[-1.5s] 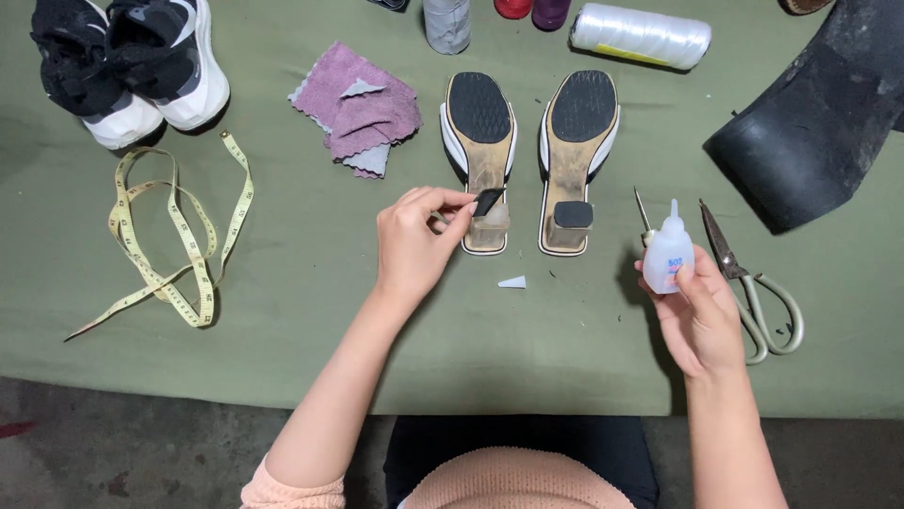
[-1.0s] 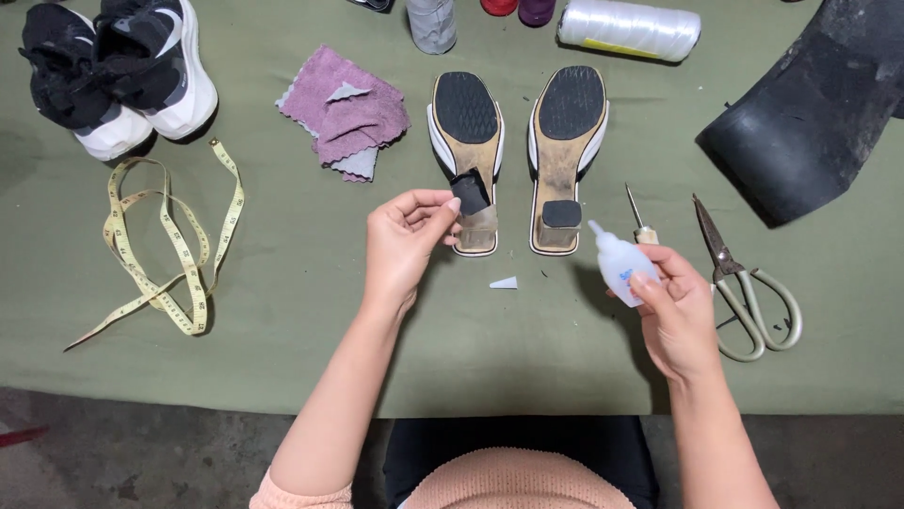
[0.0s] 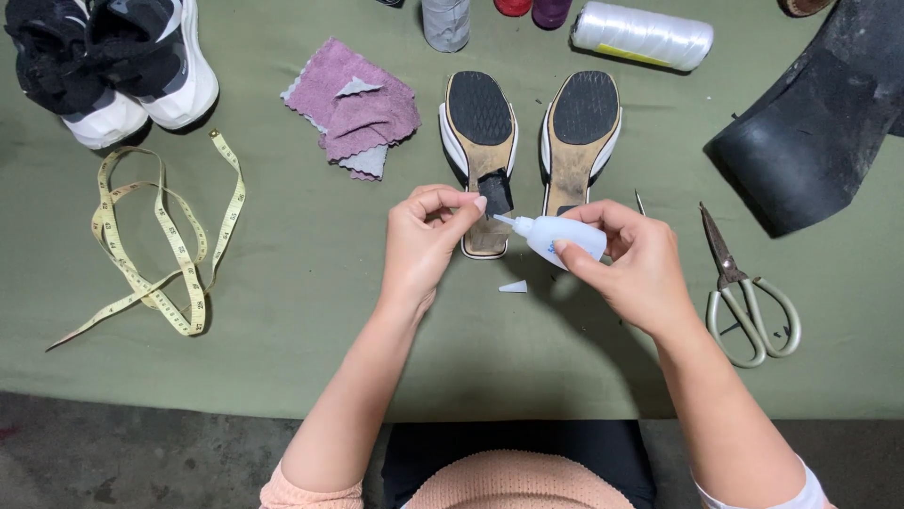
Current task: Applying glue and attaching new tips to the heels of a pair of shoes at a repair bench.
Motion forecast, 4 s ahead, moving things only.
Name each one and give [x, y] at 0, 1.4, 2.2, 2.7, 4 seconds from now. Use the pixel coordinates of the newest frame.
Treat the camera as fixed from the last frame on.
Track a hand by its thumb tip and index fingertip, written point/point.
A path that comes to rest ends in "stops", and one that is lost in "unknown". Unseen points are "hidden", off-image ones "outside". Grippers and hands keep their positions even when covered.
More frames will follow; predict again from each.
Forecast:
black rubber heel tip: [494, 192] [495, 211] [503, 217] stops
small plastic glue bottle: [561, 238] [676, 207] [673, 199] [674, 192] [679, 191]
left hand: [484, 207]/[480, 198] [481, 220]/[470, 230] [495, 232]/[489, 246] [499, 232]/[493, 245] [489, 232]/[483, 242]
right hand: [561, 253]/[562, 229] [671, 220]/[693, 204] [663, 214]/[691, 199] [663, 209]/[693, 192] [670, 205]/[699, 189]

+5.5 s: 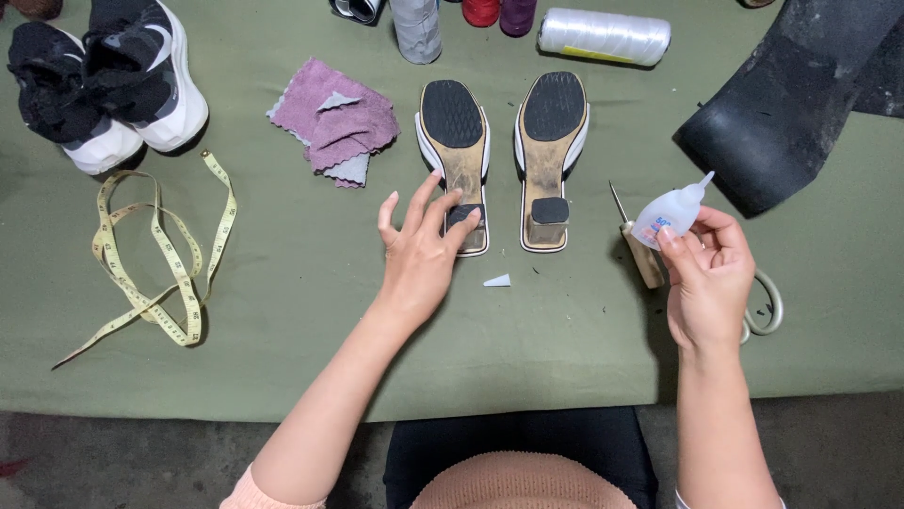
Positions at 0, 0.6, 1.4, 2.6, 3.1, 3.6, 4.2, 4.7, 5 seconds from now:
white sandal with clear block heel: [458, 163] [458, 163] [459, 163] [468, 202] stops
black rubber heel tip: [466, 216] [467, 217] [472, 215] [502, 180] [507, 188] [511, 186] [513, 181] stops
small plastic glue bottle: [668, 215] [650, 246] [631, 264] [583, 212] [589, 201] [593, 198] [597, 193] [608, 192] [613, 193]
left hand: [460, 229]/[476, 219] [440, 234]/[470, 224] [473, 243]/[454, 220] [503, 245]/[482, 208] [502, 252]/[487, 214] [498, 246]/[488, 210] [497, 244]/[488, 207] stops
right hand: [664, 233]/[691, 214] [644, 267]/[669, 246] [631, 282]/[641, 259] [583, 219]/[589, 193] [577, 211]/[579, 188] [580, 206]/[584, 184] [586, 201]/[588, 184] [595, 200]/[599, 182] [602, 203]/[605, 185]

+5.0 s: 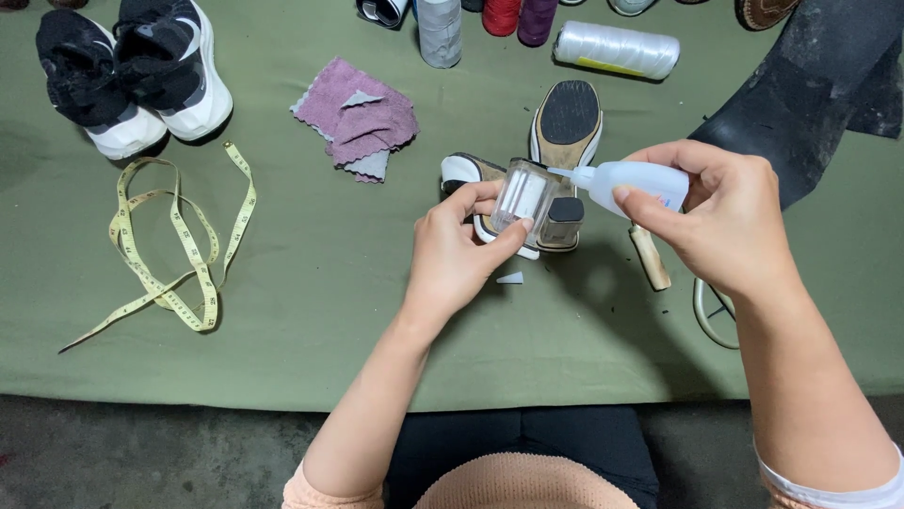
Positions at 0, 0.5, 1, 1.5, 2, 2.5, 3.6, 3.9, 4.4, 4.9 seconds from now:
white sandal with clear block heel: [492, 195] [489, 194] [489, 196] [490, 197] [491, 197] [490, 196] [491, 191] [490, 166] [476, 141] [475, 131]
small plastic glue bottle: [634, 187] [617, 174] [616, 176] [626, 179] [638, 186] [645, 188] [634, 172] [630, 179] stops
right hand: [623, 195]/[626, 179] [605, 182]/[610, 169] [604, 183]/[609, 171] [613, 186]/[619, 175] [626, 193]/[629, 181] [635, 196]/[636, 182] [619, 178]/[623, 168] [617, 185]/[620, 176] [621, 189]/[621, 176] [622, 193]/[624, 176]

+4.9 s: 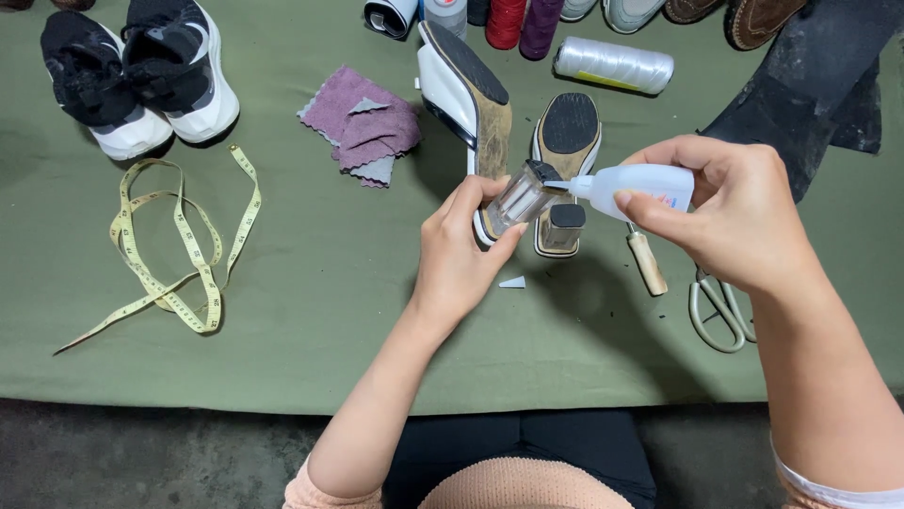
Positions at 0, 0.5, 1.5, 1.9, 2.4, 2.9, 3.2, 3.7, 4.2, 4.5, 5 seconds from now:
white sandal with clear block heel: [483, 139] [485, 143] [476, 173] [472, 178] [470, 176] [471, 178] [471, 178] [470, 173] [462, 161] stops
black rubber heel tip: [547, 175] [544, 178] [487, 212] [479, 228] [479, 228] [479, 228] [478, 231] [478, 225] [463, 205] stops
small conical glue cap: [513, 283] [513, 283] [513, 283] [513, 283] [513, 283] [513, 283] [513, 283] [513, 283] [513, 283] [513, 283] [570, 289]
left hand: [518, 229]/[501, 198] [520, 230]/[503, 197] [490, 250]/[473, 220] [480, 263]/[464, 234] [477, 262]/[462, 234] [477, 263]/[462, 236] [477, 262]/[464, 233] [476, 261]/[462, 233] [463, 243]/[451, 212] [440, 249]/[420, 214] [536, 260]/[529, 237]
right hand: [624, 199]/[626, 183] [618, 200]/[620, 187] [644, 198]/[665, 183] [639, 207]/[663, 192] [660, 225]/[698, 202] [529, 259]/[508, 243] [513, 239]/[489, 233] [510, 235]/[495, 225] [523, 320]/[533, 328] [528, 309]/[530, 295] [564, 293]/[565, 286]

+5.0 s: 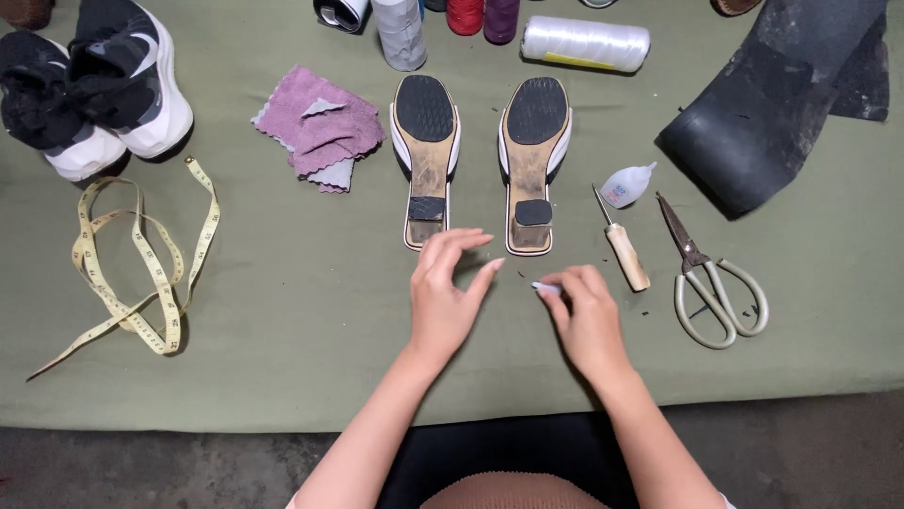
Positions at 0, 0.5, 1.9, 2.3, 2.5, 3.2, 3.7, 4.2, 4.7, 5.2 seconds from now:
white sandal with clear block heel: [531, 161] [531, 161] [531, 161] [527, 158] [519, 143] [515, 126] stops
black rubber heel tip: [533, 212] [533, 213] [506, 273] [500, 260] [504, 258] [508, 246] stops
small plastic glue bottle: [626, 185] [626, 185] [626, 185] [626, 185] [626, 185] [626, 185] [626, 185] [626, 185] [625, 184] [623, 155]
small conical glue cap: [547, 288] [594, 302] [567, 244] hidden hidden hidden [680, 209] [666, 185] [652, 160] [648, 130]
awl with wooden handle: [620, 242] [620, 242] [602, 251] [558, 220] [551, 201] [590, 263] [711, 222] [675, 150] [685, 169] [666, 152]
left hand: [499, 263]/[489, 240] [538, 234]/[526, 190] [500, 284]/[500, 268] [491, 272]/[493, 255] [496, 267]/[497, 253] [503, 294]/[503, 269] [519, 269]/[519, 255] [514, 276]/[515, 265] [505, 274]/[505, 259] [509, 282]/[505, 255]
right hand: [541, 293]/[541, 285] [589, 308]/[592, 300] [566, 248]/[585, 224] [520, 235]/[541, 206] [514, 219]/[531, 178] [564, 259]/[581, 249] [679, 211]/[683, 208] [665, 167]/[672, 168] [630, 190]/[661, 138] [622, 161]/[658, 139]

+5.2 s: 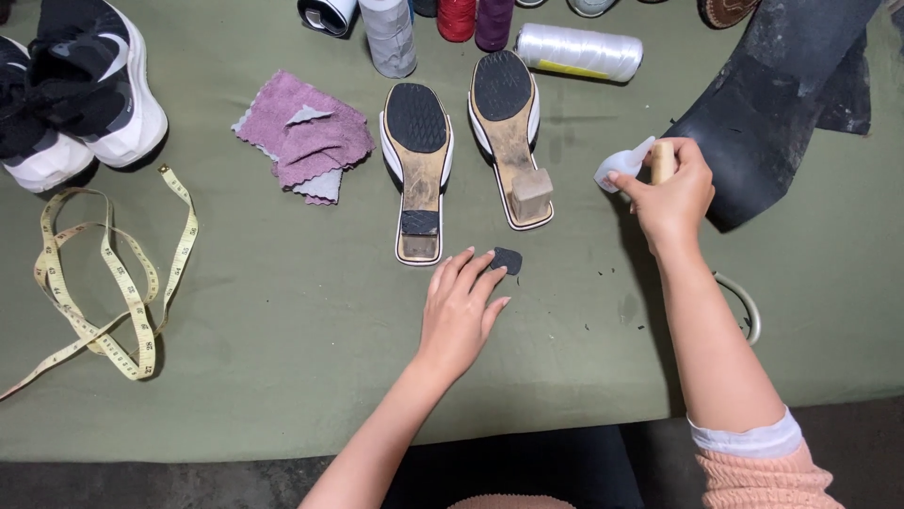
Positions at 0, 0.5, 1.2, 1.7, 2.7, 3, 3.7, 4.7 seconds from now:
awl with wooden handle: [661, 167] [691, 263] [578, 269] [561, 275] [548, 296] [552, 296] [581, 297] [581, 248]
left hand: [505, 299]/[501, 271] [498, 295]/[494, 268] [507, 282]/[499, 255] [505, 285]/[499, 269] [501, 278]/[499, 270] [500, 278]/[498, 271] [500, 279]/[498, 272] [508, 286]/[506, 265]
right hand: [618, 175]/[654, 154] [696, 220]/[670, 221] [559, 241]/[561, 250] [535, 254]/[539, 252] [526, 268]/[530, 276] [531, 266]/[534, 276] [565, 257]/[568, 269] [601, 215]/[564, 215]

